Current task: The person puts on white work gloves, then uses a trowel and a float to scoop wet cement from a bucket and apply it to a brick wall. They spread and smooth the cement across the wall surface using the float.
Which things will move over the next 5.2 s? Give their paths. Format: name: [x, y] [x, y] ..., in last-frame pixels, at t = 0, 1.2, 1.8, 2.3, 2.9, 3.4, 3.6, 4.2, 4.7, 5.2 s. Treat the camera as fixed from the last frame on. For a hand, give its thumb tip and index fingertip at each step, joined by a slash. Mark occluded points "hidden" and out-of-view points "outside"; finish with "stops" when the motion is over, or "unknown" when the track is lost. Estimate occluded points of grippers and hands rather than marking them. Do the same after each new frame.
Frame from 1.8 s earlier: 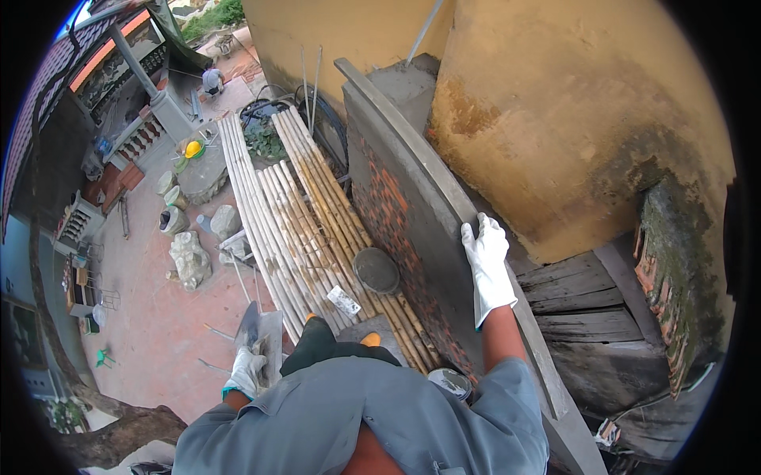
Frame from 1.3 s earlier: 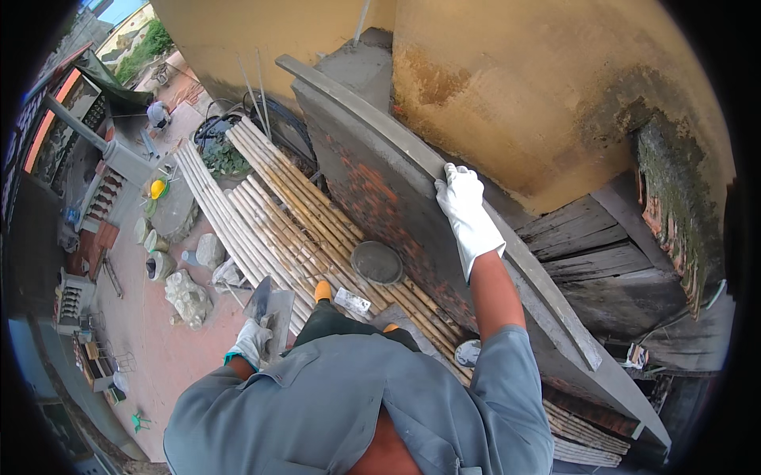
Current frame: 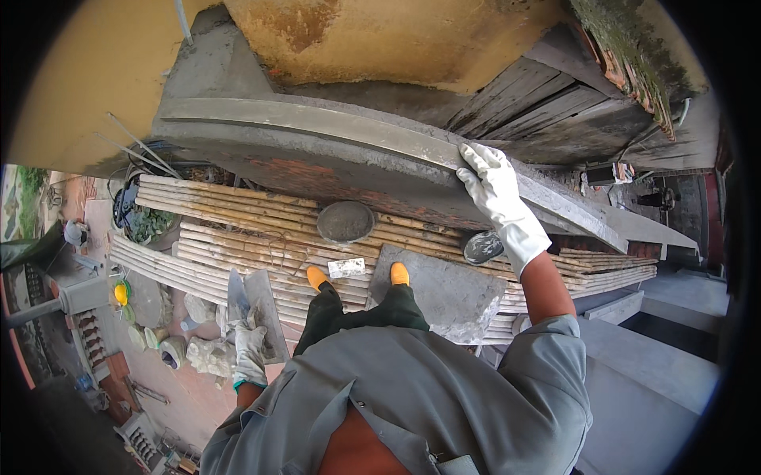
long metal straightedge: [416, 145] [505, 161] [454, 160] [461, 176] [415, 134] [468, 155] [444, 144] [383, 140] [413, 152] [401, 151]
pointed trowel with wooden handle: [238, 303] [253, 258] [240, 280] [247, 258] [231, 281] [257, 264] [258, 262] [225, 297] [217, 273] [247, 278]
rectangular plastering float: [264, 315] [271, 280] [260, 298] [267, 281] [252, 298] [277, 289] [281, 285] [249, 309] [240, 290] [270, 299]
left hand: [263, 327]/[257, 316] [272, 289]/[268, 272] [259, 309]/[257, 292] [257, 295]/[256, 278] [250, 312]/[248, 295] [269, 302]/[261, 291] [272, 296]/[262, 285] [247, 319]/[241, 311] [238, 303]/[234, 294] [263, 310]/[254, 301]
right hand: [463, 170]/[462, 144] [495, 171]/[497, 149] [401, 155]/[403, 138] [472, 193]/[480, 171] [366, 137]/[367, 122] [533, 194]/[536, 168] [514, 186]/[518, 157] [353, 154]/[356, 125] [405, 170]/[411, 137] [431, 183]/[433, 149]

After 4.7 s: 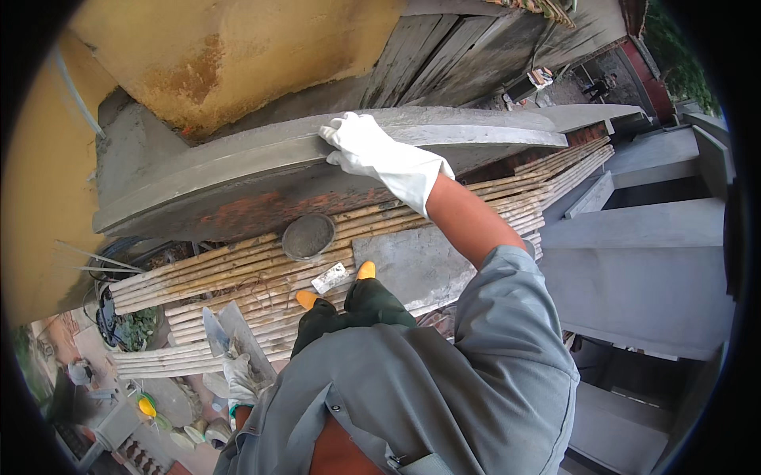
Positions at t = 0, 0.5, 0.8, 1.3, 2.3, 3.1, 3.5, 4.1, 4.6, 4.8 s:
long metal straightedge: [333, 142] [328, 145] [272, 141] [291, 159] [577, 152] [540, 162] [524, 156] [501, 184] stops
pointed trowel with wooden handle: [218, 337] [246, 328] [244, 346] [231, 347] [237, 299] [259, 278] [280, 266] [327, 247] [402, 245] [384, 245]
rectangular plastering float: [245, 343] [275, 337] [271, 349] [257, 355] [262, 317] [278, 303] [299, 294] [343, 275] [403, 246] [390, 251]
left hand: [249, 355]/[242, 350] [274, 350]/[262, 346] [275, 358]/[263, 355] [259, 366]/[250, 360] [262, 330]/[252, 323] [274, 314]/[265, 300] [294, 305]/[284, 292] [335, 284]/[319, 270] [397, 274]/[391, 262] [380, 272]/[374, 260]
right hand: [334, 161]/[327, 131] [361, 162]/[349, 132] [259, 172]/[256, 152] [276, 182]/[270, 159] [567, 159]/[571, 159] [526, 175]/[532, 172] [508, 172]/[513, 169] [503, 196]/[500, 207] [399, 261]/[392, 263] [380, 263]/[374, 263]

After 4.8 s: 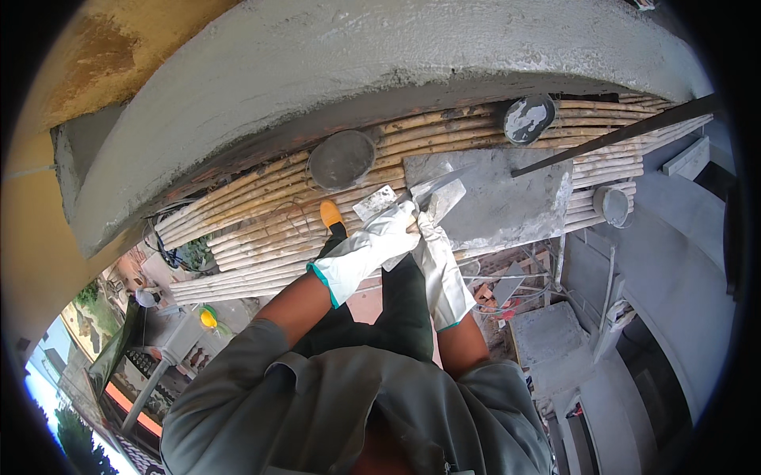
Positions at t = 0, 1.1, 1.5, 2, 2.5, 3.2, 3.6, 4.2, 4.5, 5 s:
pointed trowel with wooden handle: [428, 192] [317, 151] [317, 153] [306, 156] [323, 157] [322, 173] [331, 150] [310, 148] [328, 174] [339, 168]
rectangular plastering float: [438, 199] [367, 207] stops
left hand: [416, 235]/[411, 213] [316, 167]/[312, 163] [316, 161]/[309, 160] [307, 170]/[302, 169] [322, 175]/[315, 166] [332, 186]/[329, 189] [330, 173]/[323, 166] [308, 169]/[301, 163] [330, 181]/[321, 190] [340, 171]/[334, 183]
right hand: [421, 217]/[414, 214] [373, 198]/[370, 207] [375, 200]/[373, 210] [374, 202]/[374, 210] [370, 205]/[373, 210] [369, 208]/[373, 210] [374, 206]/[377, 209] stops

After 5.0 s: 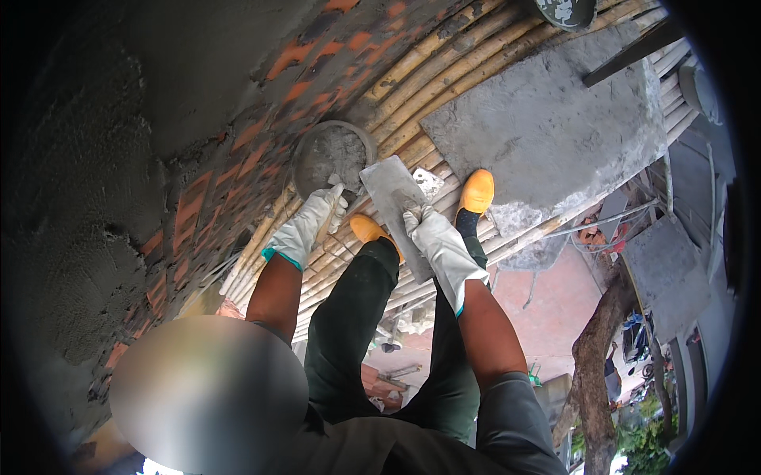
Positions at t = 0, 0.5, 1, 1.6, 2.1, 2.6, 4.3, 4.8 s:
pointed trowel with wooden handle: [337, 180] [330, 184] [315, 184] [340, 182] [337, 177] [338, 186] [101, 421] [99, 398]
rectangular plastering float: [401, 217] [405, 222] [424, 219] [392, 215] [391, 218] [407, 217] [140, 424] [121, 397]
left hand: [339, 185]/[340, 204] [318, 202]/[324, 219] [315, 209]/[313, 209] [336, 190]/[329, 199] [333, 184]/[329, 201] [325, 193]/[320, 208] [108, 426]/[125, 434] [112, 409]/[112, 405]
right hand: [407, 211]/[415, 215] [406, 218]/[412, 222] [427, 211]/[428, 213] [396, 214]/[400, 216] [397, 213]/[397, 215] [422, 211]/[417, 222] [156, 443]/[135, 416] [139, 412]/[122, 392]

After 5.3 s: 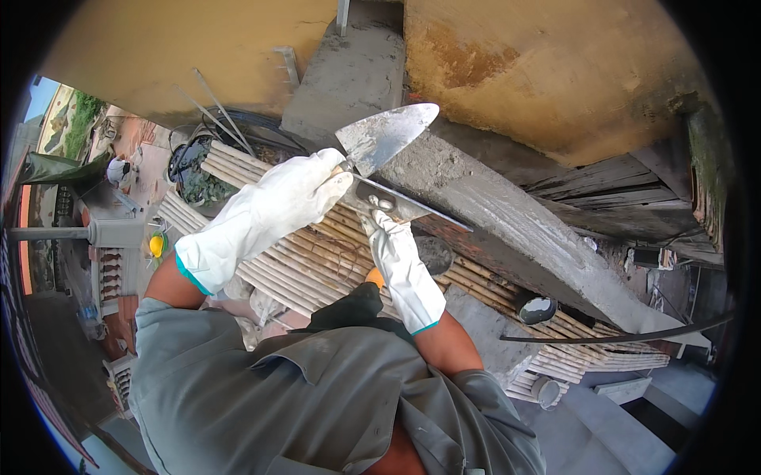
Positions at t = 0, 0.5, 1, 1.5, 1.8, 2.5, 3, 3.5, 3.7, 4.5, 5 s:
pointed trowel with wooden handle: [369, 145] [299, 136] [363, 139] [466, 183] [525, 212] [460, 201] [574, 270] [621, 310] [631, 324] [485, 229] [600, 290]
rectangular plastering float: [398, 202] [387, 194] [412, 198] [455, 219] [487, 237] [490, 241] [555, 278] [592, 307] [583, 300] [548, 283] [575, 292]
left hand: [344, 176]/[336, 175] [287, 149]/[288, 157] [348, 176]/[335, 169] [442, 223]/[432, 213] [484, 249]/[485, 229] [444, 221]/[436, 228] [562, 283]/[554, 285] [617, 318]/[608, 317] [623, 335]/[615, 328] [483, 248]/[468, 249] [589, 306]/[582, 306]
right hand: [376, 216]/[391, 194] [373, 210]/[382, 194] [387, 211]/[400, 194] [431, 224]/[437, 213] [462, 238]/[464, 225] [470, 249]/[480, 242] [528, 282]/[530, 276] [586, 318]/[587, 306] [588, 323]/[590, 313] [537, 291]/[542, 285] [557, 299]/[559, 294]

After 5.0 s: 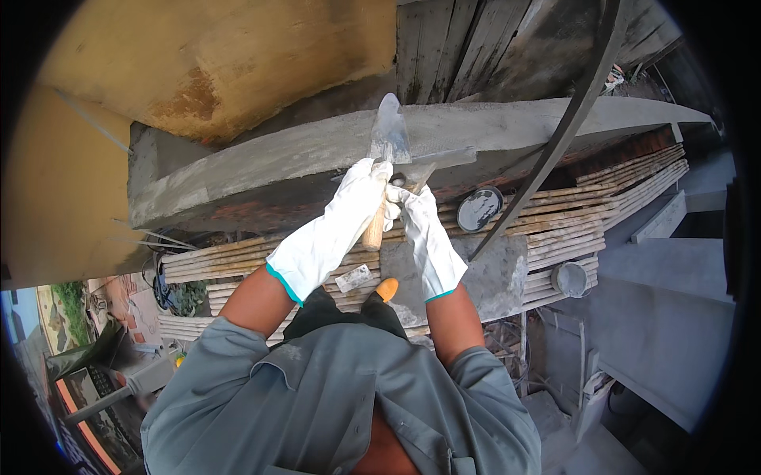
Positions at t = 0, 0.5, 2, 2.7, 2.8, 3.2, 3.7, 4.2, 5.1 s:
pointed trowel with wooden handle: [389, 140] [495, 137] [148, 216] [221, 154] [204, 154] [163, 273] [230, 370] [220, 340] [237, 347]
rectangular plastering float: [416, 165] [463, 165] [371, 217] [373, 231] [371, 223] [227, 180] [153, 203] [166, 192] [176, 204]
left hand: [388, 166]/[388, 173] [495, 157]/[487, 162] [147, 231]/[152, 235] [217, 192]/[216, 184] [203, 188]/[201, 183] [176, 287]/[176, 286] [239, 372]/[241, 372] [229, 347]/[231, 348] [243, 352]/[245, 353]
right hand: [394, 188]/[397, 181] [472, 186]/[466, 172] [363, 234]/[371, 217] [376, 249]/[381, 248] [374, 236]/[382, 237] [226, 183]/[242, 158] [146, 205]/[154, 187] [157, 192]/[168, 171] [178, 208]/[183, 192]

